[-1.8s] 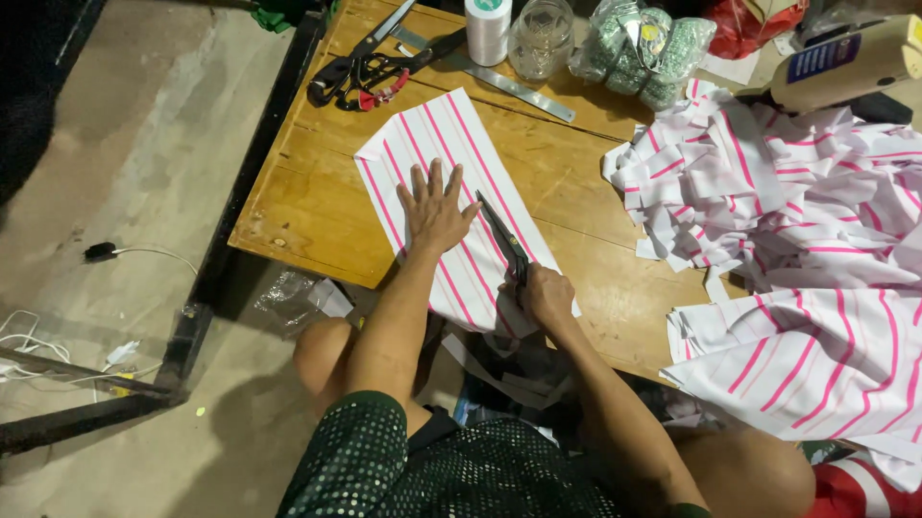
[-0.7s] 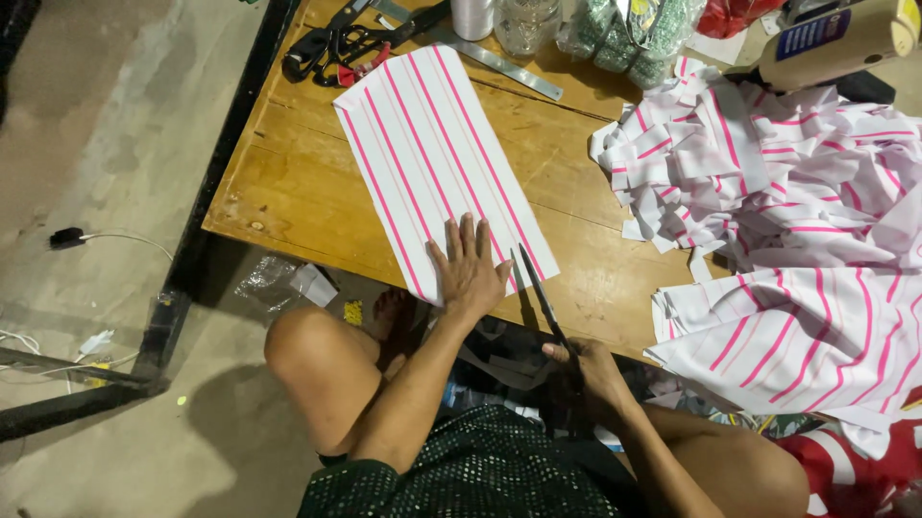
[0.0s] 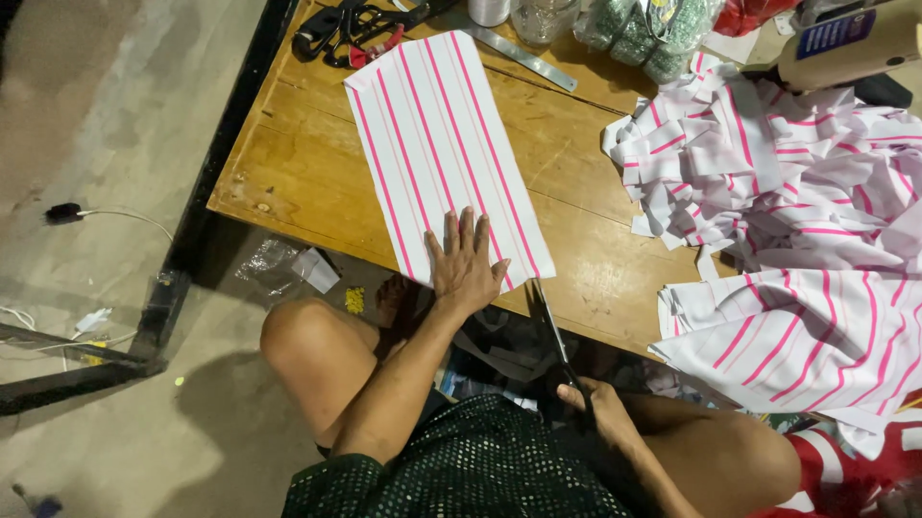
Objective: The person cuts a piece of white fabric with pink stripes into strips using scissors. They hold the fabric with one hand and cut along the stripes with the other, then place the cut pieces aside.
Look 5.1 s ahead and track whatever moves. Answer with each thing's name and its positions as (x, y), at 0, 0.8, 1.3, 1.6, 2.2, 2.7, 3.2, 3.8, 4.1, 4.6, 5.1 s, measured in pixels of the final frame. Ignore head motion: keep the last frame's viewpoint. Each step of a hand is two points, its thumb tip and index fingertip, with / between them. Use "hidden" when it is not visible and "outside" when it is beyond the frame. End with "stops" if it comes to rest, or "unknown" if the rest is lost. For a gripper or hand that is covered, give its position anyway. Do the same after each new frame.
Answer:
black-handled scissors: (563, 357) (554, 337) (553, 340) (551, 334) (544, 319) (541, 314) (538, 309) (531, 289) (529, 283) (521, 265) (517, 249)
right hand: (559, 388)/(568, 401) (544, 368)/(556, 383) (540, 373)/(557, 391) (537, 362)/(552, 378) (530, 349)/(544, 366) (527, 342)/(540, 356) (525, 333)/(541, 351) (514, 310)/(526, 329) (516, 307)/(524, 322) (506, 280)/(516, 298) (504, 266)/(516, 284)

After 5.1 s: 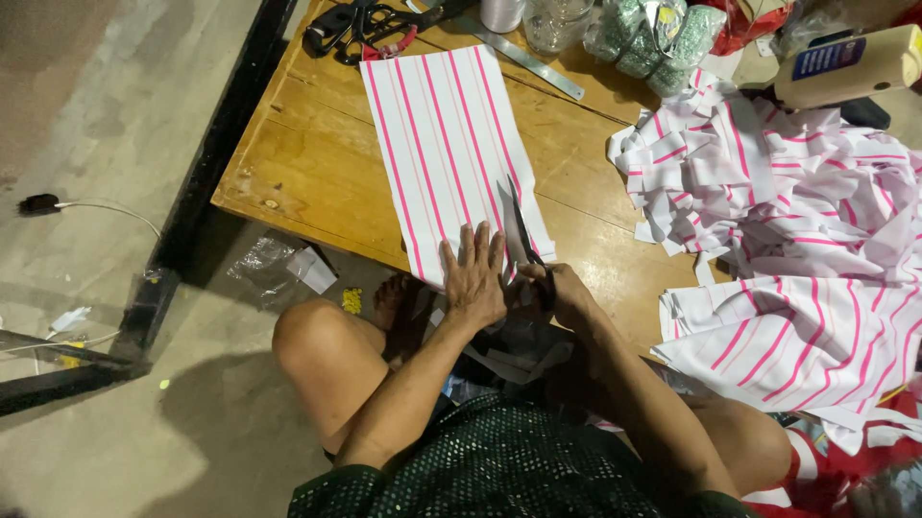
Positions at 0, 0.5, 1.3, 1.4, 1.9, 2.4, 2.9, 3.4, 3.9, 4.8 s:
black-handled scissors: (529, 250) (525, 233) (517, 214) (517, 205) (511, 191) (535, 227) (566, 282) (543, 239) (533, 205) (528, 208)
white fabric panel with pink stripes: (452, 176) (453, 175) (452, 172) (452, 171) (450, 170) (454, 174) (474, 186) stops
left hand: (497, 292)/(501, 232) (499, 296)/(499, 233) (508, 292)/(498, 235) (510, 293)/(494, 244) (511, 291)/(495, 260) (510, 292)/(502, 232) (521, 271)/(510, 228) (469, 210)/(462, 142) (469, 215)/(458, 146) (474, 207)/(467, 140)
right hand: (516, 267)/(527, 285) (514, 243)/(526, 263) (506, 232)/(522, 251) (506, 219)/(518, 237) (501, 205)/(511, 224) (525, 244)/(534, 264) (555, 300)/(560, 317) (533, 257)/(543, 274) (520, 219)/(531, 236) (513, 225)/(525, 244)

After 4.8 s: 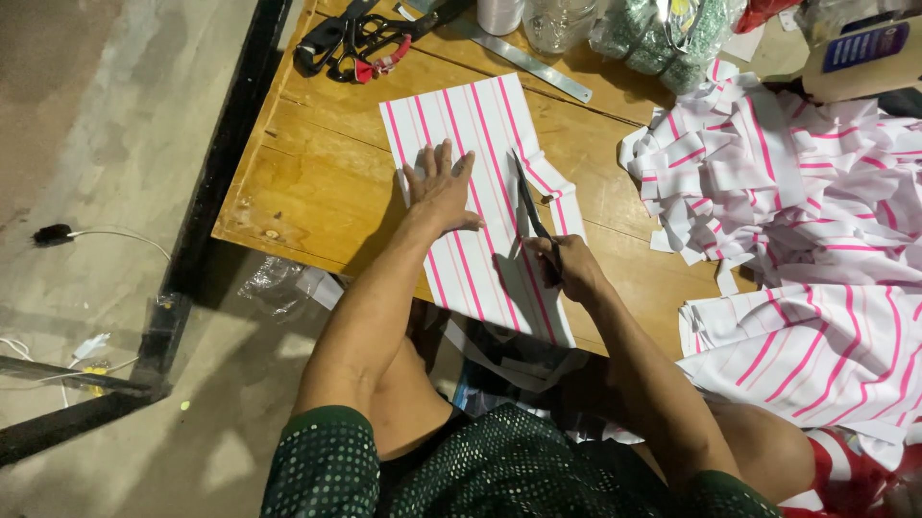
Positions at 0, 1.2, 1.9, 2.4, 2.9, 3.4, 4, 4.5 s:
black-handled scissors: (537, 224) (527, 191) (520, 163) (517, 153) (515, 147) (515, 141) (522, 209) (511, 256)
white fabric panel with pink stripes: (477, 210) (477, 210) (474, 212) (472, 212) (472, 212) (472, 211) (464, 200) (460, 191)
left hand: (481, 226)/(471, 156) (484, 235)/(476, 161) (483, 236)/(476, 161) (482, 235)/(477, 161) (481, 236)/(476, 161) (482, 237)/(476, 160) (469, 215)/(454, 144) (572, 227)/(554, 154)
right hand: (522, 243)/(535, 261) (514, 211)/(526, 227) (511, 178)/(522, 198) (507, 173)/(519, 194) (505, 164)/(519, 182) (501, 153)/(514, 172) (529, 252)/(524, 247) (536, 288)/(534, 286)

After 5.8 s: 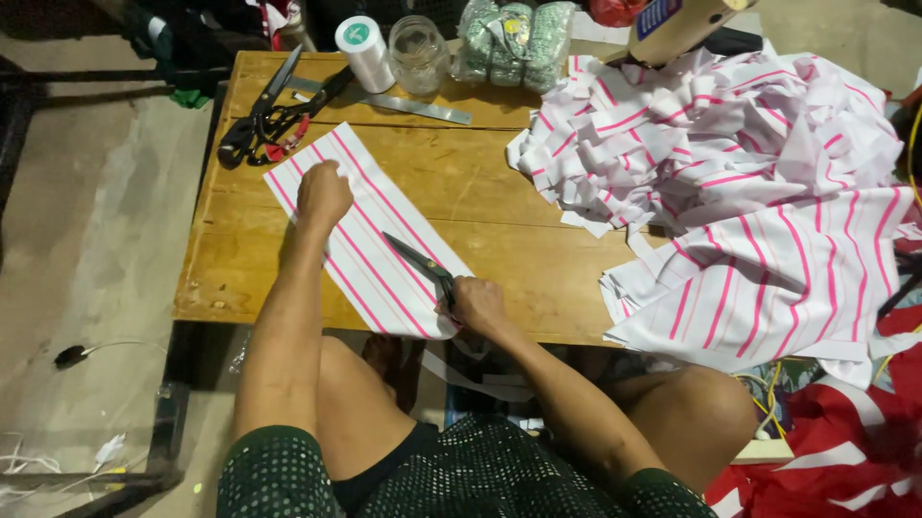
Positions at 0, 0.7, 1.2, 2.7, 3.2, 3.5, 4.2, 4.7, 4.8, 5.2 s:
black-handled scissors: (434, 270) (440, 247) (477, 275) (500, 334) (507, 344) (499, 332) (486, 320) (472, 311) stops
white fabric panel with pink stripes: (375, 233) (361, 222) (364, 219) (362, 218) (363, 218) (361, 221) (365, 224) stops
left hand: (344, 180)/(338, 167) (372, 223)/(353, 166) (402, 248)/(390, 199) (452, 304)/(423, 275) (452, 298)/(421, 270) (452, 304)/(424, 274) (455, 309)/(426, 277) (459, 312)/(429, 279) stops
right hand: (454, 300)/(459, 294) (464, 279)/(468, 272) (478, 315)/(493, 316) (493, 365)/(520, 377) (502, 378)/(528, 391) (490, 366)/(518, 378) (479, 352)/(502, 363) (468, 344)/(488, 355) (469, 336)/(487, 347) (463, 334)/(481, 345)

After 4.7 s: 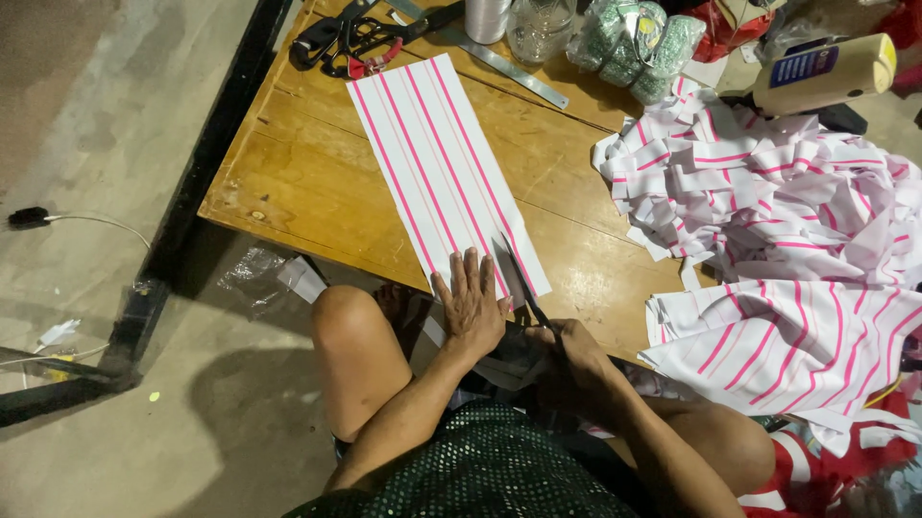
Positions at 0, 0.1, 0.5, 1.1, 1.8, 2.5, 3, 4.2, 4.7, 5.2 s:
black-handled scissors: (532, 302) (531, 297) (528, 296) (519, 278) (511, 257) (504, 239) (498, 224) (490, 212) (483, 185) (474, 164)
left hand: (510, 298)/(488, 257) (510, 299)/(488, 258) (511, 300)/(489, 259) (501, 301)/(489, 259) (497, 316)/(489, 264) (506, 319)/(489, 295) (509, 316)/(493, 287) (445, 162)/(427, 128) stops
right hand: (522, 334)/(535, 349) (520, 325)/(530, 339) (515, 321)/(525, 336) (503, 299)/(513, 313) (505, 277)/(515, 293) (494, 260)/(511, 276) (489, 244)/(507, 258) (479, 229)/(487, 242) (471, 200)/(487, 224) (462, 179)/(478, 201)

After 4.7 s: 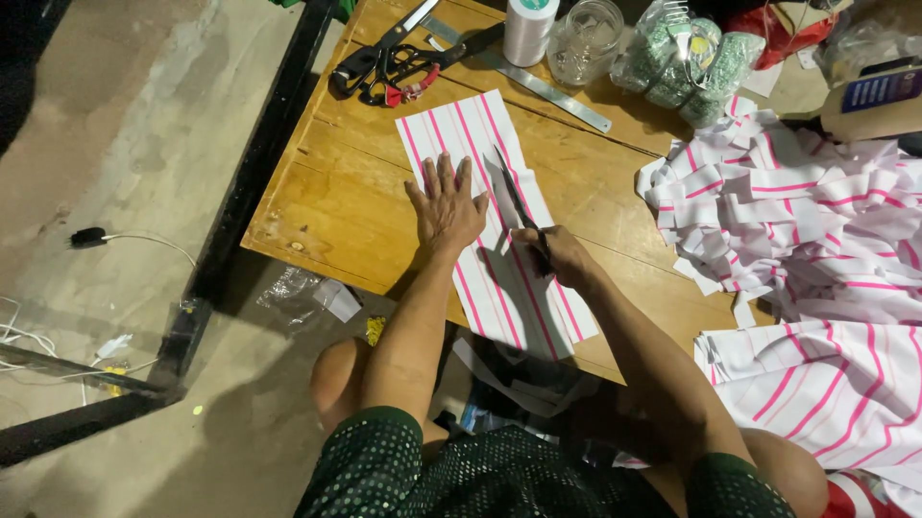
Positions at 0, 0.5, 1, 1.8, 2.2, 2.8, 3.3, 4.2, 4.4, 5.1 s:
black-handled scissors: (524, 217) (516, 196) (512, 185) (504, 172) (500, 158) (500, 160) (516, 266) (495, 261) (490, 254) (513, 258)
narrow pink-striped fabric strip: (543, 219) (543, 219) (543, 219) (543, 219) (543, 219) (543, 219) (543, 219) (663, 282) (735, 268) hidden
left hand: (485, 193)/(466, 160) (485, 194)/(465, 160) (484, 193)/(463, 159) (479, 197)/(464, 158) (478, 198)/(463, 159) (476, 197)/(467, 160) (470, 184)/(457, 161) (555, 222)/(556, 218) (623, 204)/(622, 199) (487, 268)/(472, 243)
right hand: (512, 232)/(528, 256) (503, 212)/(519, 234) (499, 201)/(515, 221) (496, 190)/(505, 203) (497, 177)/(503, 189) (488, 174)/(500, 185) (531, 305)/(531, 295) (514, 297)/(521, 296) (512, 294)/(520, 294) (531, 280)/(535, 283)

